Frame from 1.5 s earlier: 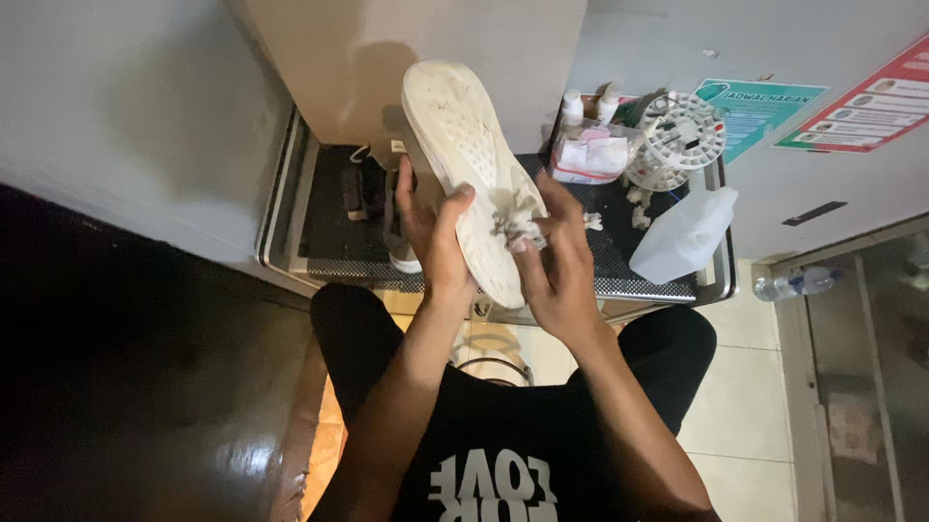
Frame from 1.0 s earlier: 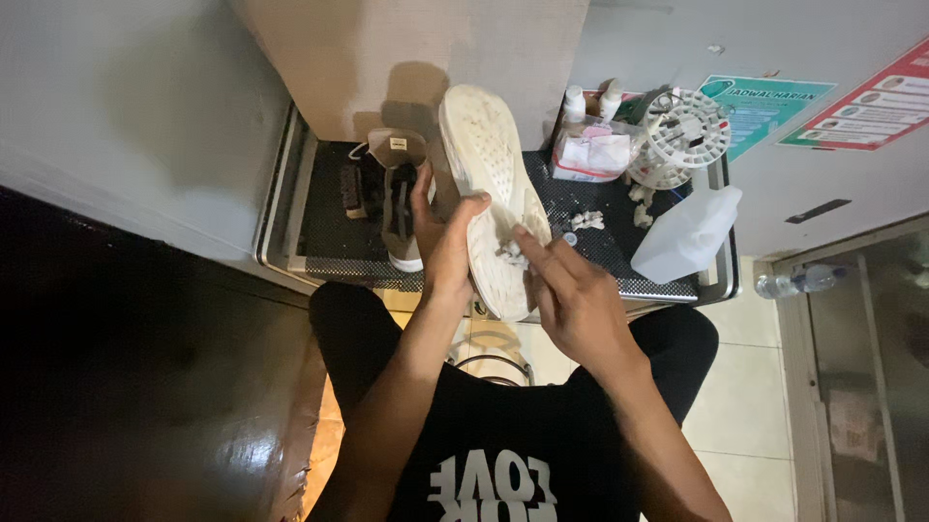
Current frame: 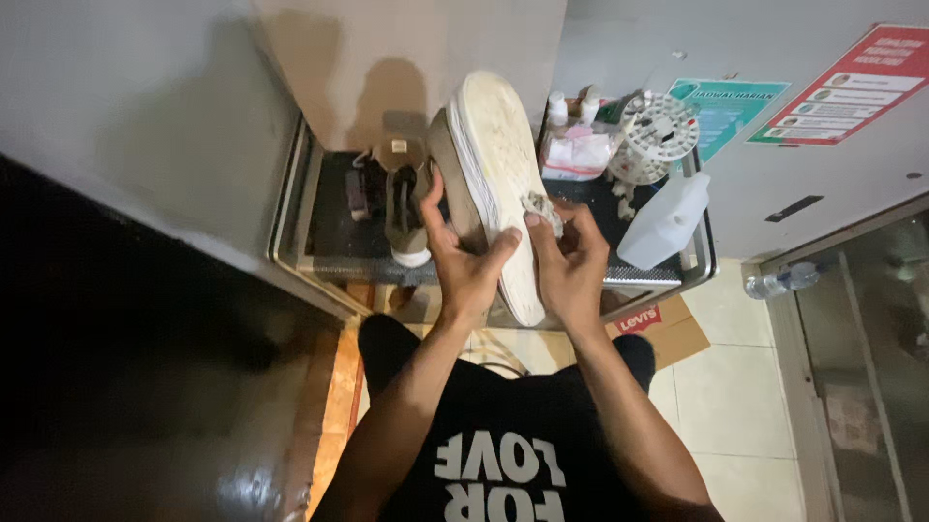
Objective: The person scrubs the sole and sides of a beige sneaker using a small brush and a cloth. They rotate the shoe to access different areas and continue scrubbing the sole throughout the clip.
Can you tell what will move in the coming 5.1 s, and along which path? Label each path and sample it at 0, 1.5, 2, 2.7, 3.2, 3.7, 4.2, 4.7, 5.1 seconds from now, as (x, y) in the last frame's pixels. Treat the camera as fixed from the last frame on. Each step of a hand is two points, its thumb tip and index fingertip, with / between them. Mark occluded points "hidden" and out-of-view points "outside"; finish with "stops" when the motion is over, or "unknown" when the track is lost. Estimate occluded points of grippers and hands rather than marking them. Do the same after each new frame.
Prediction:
beige sneaker with white sole: (496, 186) (509, 160) (504, 169) (486, 160) (471, 132) (463, 128) (479, 139) (522, 178) (508, 163)
small crumpled white cloth: (543, 213) (553, 146) (547, 139) (518, 182) (519, 182) (503, 187) (509, 184) (548, 111) (522, 166)
left hand: (516, 237)/(436, 173) (525, 206)/(460, 142) (512, 216)/(445, 149) (500, 184)/(441, 141) (486, 177)/(412, 130) (469, 163)/(404, 104) (480, 181)/(418, 119) (528, 215)/(473, 146) (486, 178)/(449, 136)
right hand: (535, 225)/(544, 219) (554, 157)/(558, 154) (547, 144)/(545, 144) (522, 195)/(522, 186) (516, 192)/(518, 186) (496, 198)/(498, 181) (505, 186)/(497, 170) (552, 122)/(556, 106) (508, 176)/(523, 154)

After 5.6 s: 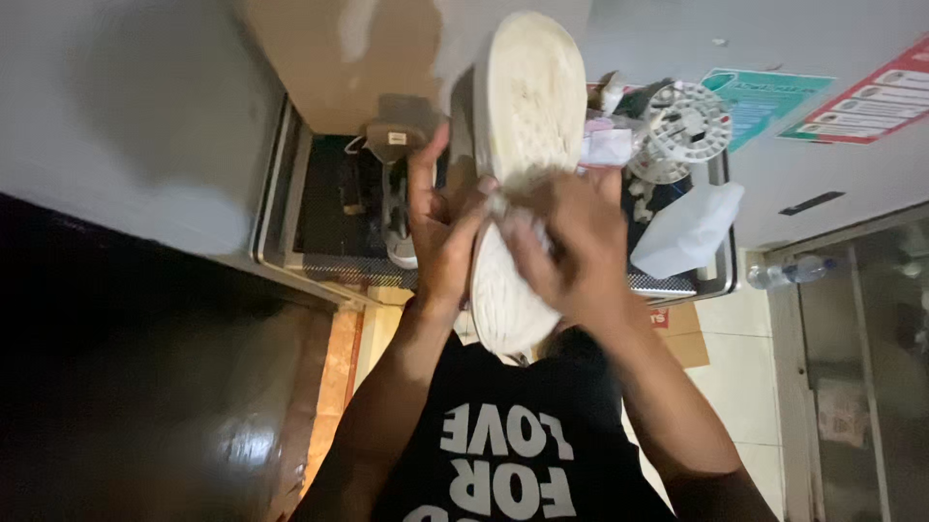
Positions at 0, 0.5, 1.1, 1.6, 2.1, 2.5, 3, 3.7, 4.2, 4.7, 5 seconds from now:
beige sneaker with white sole: (520, 174) (511, 170) (476, 164) (460, 170) (456, 167) (475, 176) (472, 172) (470, 159) (485, 157) (485, 156) (488, 164)
small crumpled white cloth: (514, 212) (513, 202) (520, 249) (513, 228) (498, 257) (509, 245) (500, 251) (507, 230) (515, 243) (530, 249) (539, 240)
left hand: (502, 186)/(445, 125) (490, 161)/(448, 134) (472, 177)/(405, 149) (465, 183)/(407, 151) (443, 174)/(381, 136) (467, 186)/(407, 144) (456, 178)/(400, 133) (462, 168)/(412, 135) (491, 165)/(429, 122) (501, 179)/(431, 141) (513, 187)/(439, 151)
right hand: (511, 226)/(515, 213) (504, 206)/(499, 206) (515, 249)/(510, 248) (509, 232)/(505, 236) (498, 268)/(488, 264) (515, 253)/(504, 256) (507, 267)/(497, 262) (515, 235)/(499, 237) (513, 238)/(508, 237) (522, 246)/(524, 245) (529, 231)/(528, 237)

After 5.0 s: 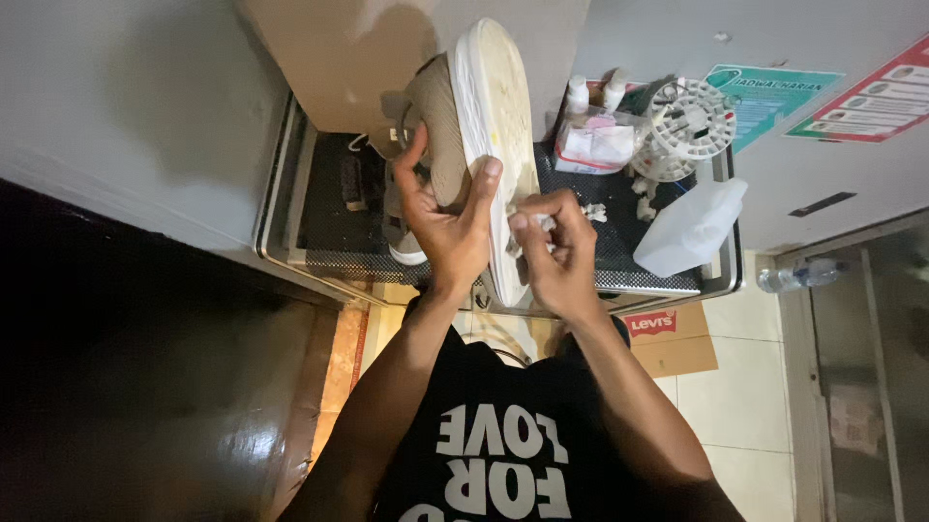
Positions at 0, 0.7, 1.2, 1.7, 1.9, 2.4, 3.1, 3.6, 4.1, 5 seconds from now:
beige sneaker with white sole: (479, 151) (488, 147) (498, 161) (510, 185) (524, 183) (498, 156) (490, 215) (500, 201) (499, 153) (508, 163)
small crumpled white cloth: (531, 228) (524, 221) (521, 225) (513, 291) (524, 242) (547, 268) (573, 234) (531, 237) (495, 245) (493, 235)
left hand: (505, 174)/(430, 139) (492, 156)/(429, 124) (498, 177)/(433, 132) (493, 163)/(452, 141) (527, 175)/(479, 138) (514, 171)/(478, 126) (485, 269)/(451, 252) (507, 250)/(466, 205) (475, 185)/(510, 185) (489, 179)/(521, 183)
right hand: (521, 218)/(520, 224) (519, 216)/(509, 218) (512, 223)/(514, 226) (499, 299)/(499, 289) (525, 259)/(534, 252) (535, 277)/(532, 264) (576, 241)/(571, 240) (531, 248)/(533, 239) (500, 264)/(492, 243) (495, 248)/(492, 232)

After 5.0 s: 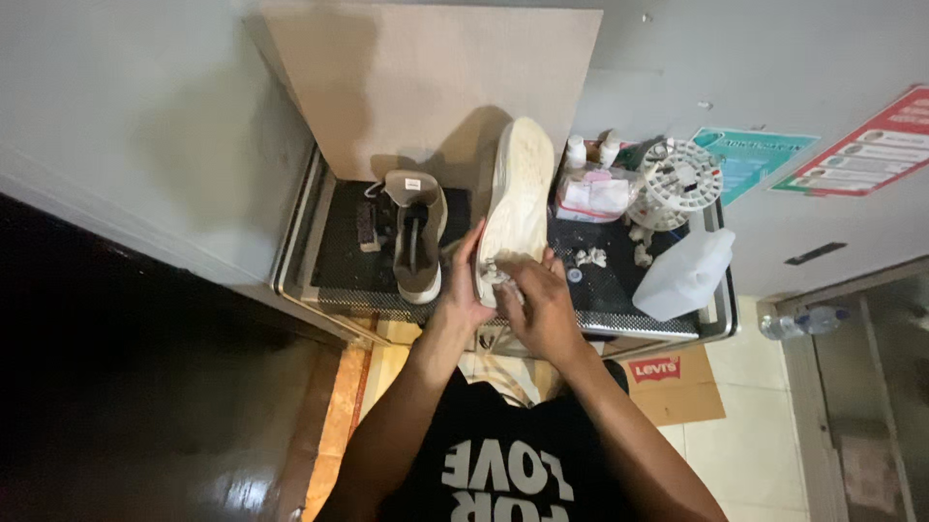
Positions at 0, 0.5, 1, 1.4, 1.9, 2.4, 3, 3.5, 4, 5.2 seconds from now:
beige sneaker with white sole: (512, 212) (518, 210) (517, 227) (515, 230) (514, 223) (516, 221) (485, 200) (515, 211) (529, 229) (520, 228)
small crumpled white cloth: (498, 277) (497, 276) (525, 240) (530, 225) (511, 270) (521, 238) (510, 263) (490, 274) (548, 215) (540, 216)
left hand: (495, 226)/(524, 230) (497, 232)/(521, 236) (509, 251)/(529, 253) (503, 244)/(530, 252) (490, 246)/(517, 248) (501, 240)/(527, 242) (494, 238)/(511, 246) (495, 240)/(514, 238) (515, 249)/(542, 253) (525, 255)/(536, 255)
right hand: (499, 289)/(497, 274) (504, 294)/(501, 282) (525, 255)/(533, 255) (534, 243)/(532, 232) (506, 284)/(507, 268) (515, 254)/(528, 239) (528, 267)/(508, 283) (483, 289)/(496, 297) (544, 225)/(548, 231) (537, 228)/(540, 234)

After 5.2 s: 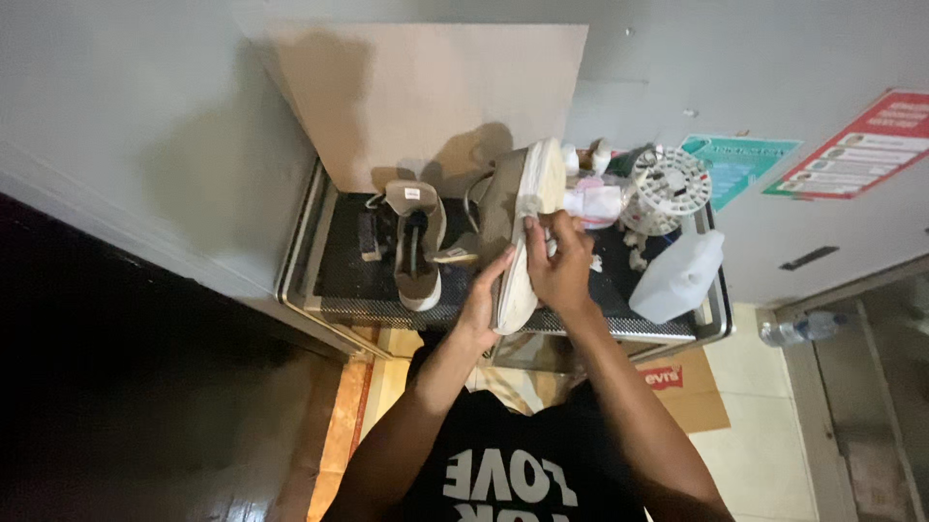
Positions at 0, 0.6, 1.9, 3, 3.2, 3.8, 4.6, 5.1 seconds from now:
beige sneaker with white sole: (517, 229) (498, 210) (500, 217) (513, 225) (512, 221) (520, 216) (503, 210) (516, 212)
small crumpled white cloth: (536, 216) (531, 264) (492, 239) (528, 244) (532, 248) (553, 217) (541, 231) (542, 238)
left hand: (522, 254)/(534, 255) (498, 238)/(512, 237) (485, 236)/(505, 230) (502, 238)/(525, 235) (508, 244)/(529, 240) (518, 245)/(537, 238) (513, 249)/(509, 239) (500, 240)/(522, 233)
right hand: (533, 228)/(537, 233) (525, 263)/(530, 268) (502, 256)/(493, 244) (535, 244)/(537, 258) (536, 257)/(539, 256) (543, 228)/(559, 196) (538, 238)/(536, 247) (555, 245)/(549, 240)

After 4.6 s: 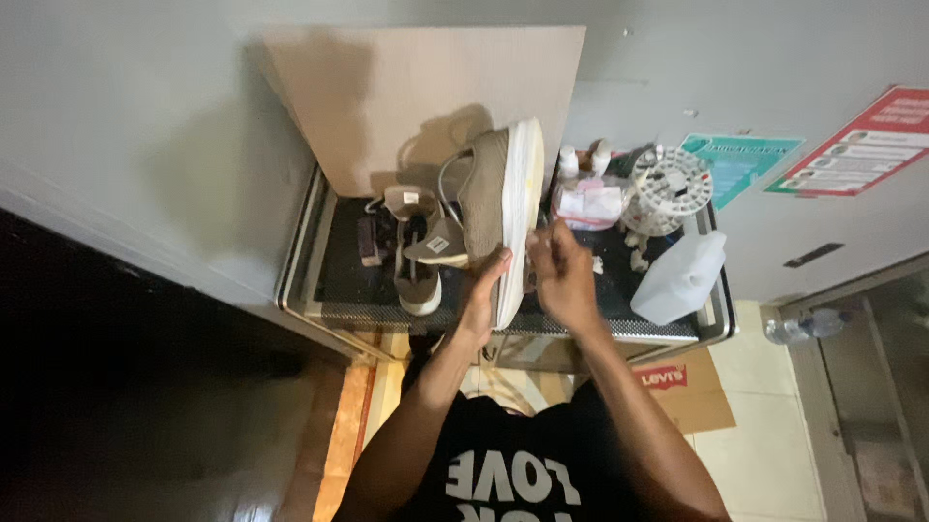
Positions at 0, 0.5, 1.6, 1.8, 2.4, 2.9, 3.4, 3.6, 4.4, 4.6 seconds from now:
beige sneaker with white sole: (502, 218) (515, 220) (504, 215) (501, 217) (513, 223) (519, 215) (521, 206) (517, 211) (504, 223) (515, 231)
small crumpled white cloth: (540, 239) (541, 246) (536, 250) (537, 249) (536, 249) (547, 255) (552, 252) (556, 240) (523, 262) (540, 235)
left hand: (511, 258)/(509, 247) (499, 249)/(521, 240) (503, 254)/(509, 245) (509, 250)/(511, 245) (517, 244)/(530, 249) (515, 241)/(529, 245) (529, 241)/(537, 245) (544, 230)/(518, 245) (506, 253)/(517, 257) (524, 249)/(532, 251)
right hand: (537, 246)/(535, 255) (553, 253)/(548, 248) (529, 250)/(527, 251) (537, 250)/(531, 260) (536, 262)/(535, 260) (542, 256)/(539, 263) (549, 250)/(546, 256) (552, 241)/(551, 245) (525, 262)/(522, 270) (544, 244)/(542, 246)

